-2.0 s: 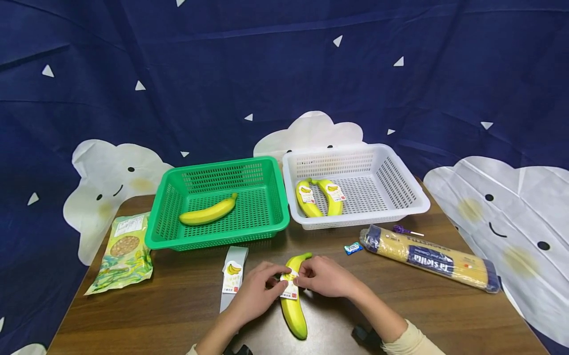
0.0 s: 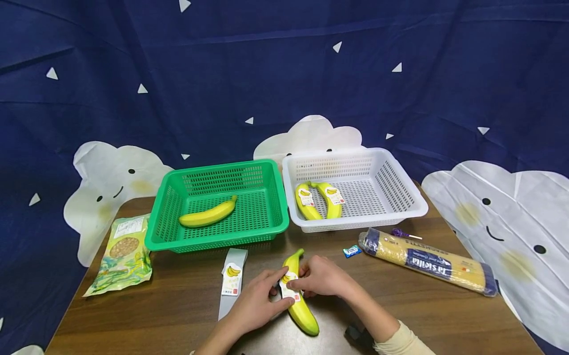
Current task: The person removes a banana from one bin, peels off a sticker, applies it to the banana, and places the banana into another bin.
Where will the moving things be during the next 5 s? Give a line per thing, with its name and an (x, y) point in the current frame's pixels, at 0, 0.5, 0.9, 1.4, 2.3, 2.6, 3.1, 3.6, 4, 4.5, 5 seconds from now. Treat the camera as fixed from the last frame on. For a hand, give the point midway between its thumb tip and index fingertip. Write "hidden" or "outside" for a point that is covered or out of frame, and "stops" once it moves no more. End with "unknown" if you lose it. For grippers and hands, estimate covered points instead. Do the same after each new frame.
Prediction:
yellow banana with sticker: (296, 295) (299, 293) (299, 293) (301, 291) (320, 275) (328, 260) (327, 198) (321, 182) (319, 187) (316, 198) (316, 201)
left hand: (302, 278) (298, 258) (302, 221) (307, 216) stops
right hand: (306, 283) (305, 280) (305, 281) (305, 282) (325, 261) (333, 247) (336, 188) (331, 174) (330, 183) (327, 191) (329, 196)

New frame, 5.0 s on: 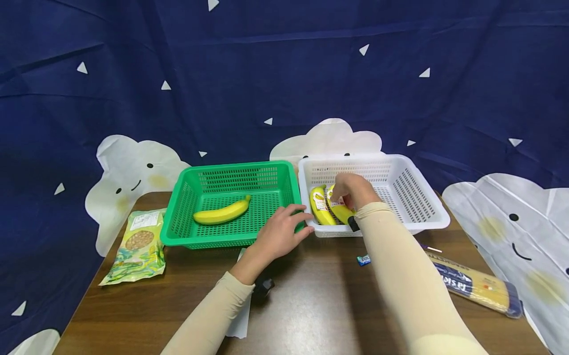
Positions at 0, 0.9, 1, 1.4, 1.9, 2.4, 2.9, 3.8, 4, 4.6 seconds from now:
yellow banana: (223, 213) (223, 213) (223, 213) (223, 213) (223, 213) (223, 213) (223, 213) (230, 211) (230, 211) (229, 199)
left hand: (323, 223) (323, 222) (323, 223) (323, 222) (315, 217) (314, 218) (295, 201) (258, 195) (254, 205) (255, 187)
right hand: (345, 201) (348, 203) (346, 200) (335, 185) (315, 199) stops

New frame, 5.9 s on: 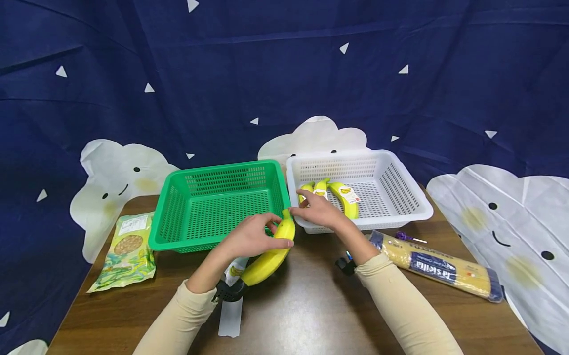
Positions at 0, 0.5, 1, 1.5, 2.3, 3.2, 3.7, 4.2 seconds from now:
yellow banana: (274, 254) (293, 292) (292, 298) stops
white banana label sticker: (236, 270) (236, 270) (236, 270) (236, 270) hidden (237, 279) (250, 279) (260, 285)
sticker backing paper strip: (231, 308) (231, 308) (231, 308) (231, 308) (231, 308) (237, 292) (250, 296) (260, 303)
left hand: (299, 231) (311, 269) (310, 268) (309, 268) (286, 259) (250, 263) (260, 264) (268, 268)
right hand: (303, 200) (303, 199) (303, 199) (300, 203) (301, 213) (310, 212) (293, 243) (280, 266)

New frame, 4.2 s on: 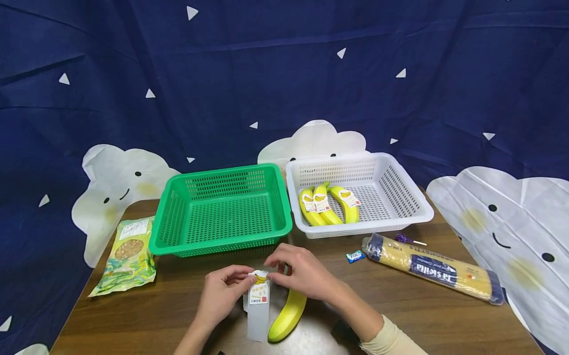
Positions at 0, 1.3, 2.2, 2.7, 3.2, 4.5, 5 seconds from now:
white banana label sticker: (259, 288) (281, 280) (298, 289) (301, 293) stops
sticker backing paper strip: (258, 306) (246, 307) (241, 302) stops
left hand: (267, 271) (263, 272) (300, 273) (305, 276) (307, 278) (309, 289) (310, 287)
right hand: (279, 269) (295, 265) (313, 271) (315, 275) (315, 277) (311, 279) (310, 276)

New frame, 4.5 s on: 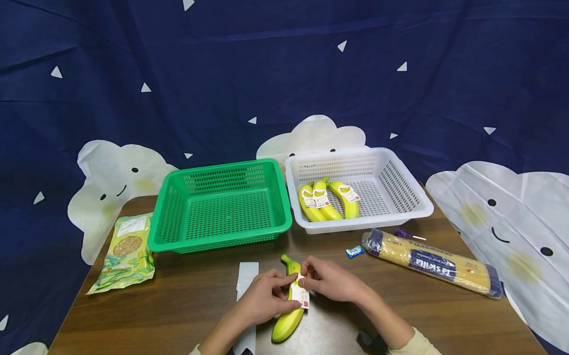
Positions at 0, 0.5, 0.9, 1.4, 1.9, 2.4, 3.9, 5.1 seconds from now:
yellow banana: (293, 301) (296, 301) (298, 301) (302, 304) (310, 299) (321, 295) (372, 175) (362, 199)
white banana label sticker: (300, 292) (301, 292) (303, 292) (307, 292) (314, 289) (324, 283) (378, 167) (366, 193)
left hand: (309, 285) (310, 283) (305, 274) (306, 219) (310, 219) stops
right hand: (311, 275) (310, 272) (307, 269) (308, 270) (313, 266) (319, 261) (372, 158) (364, 186)

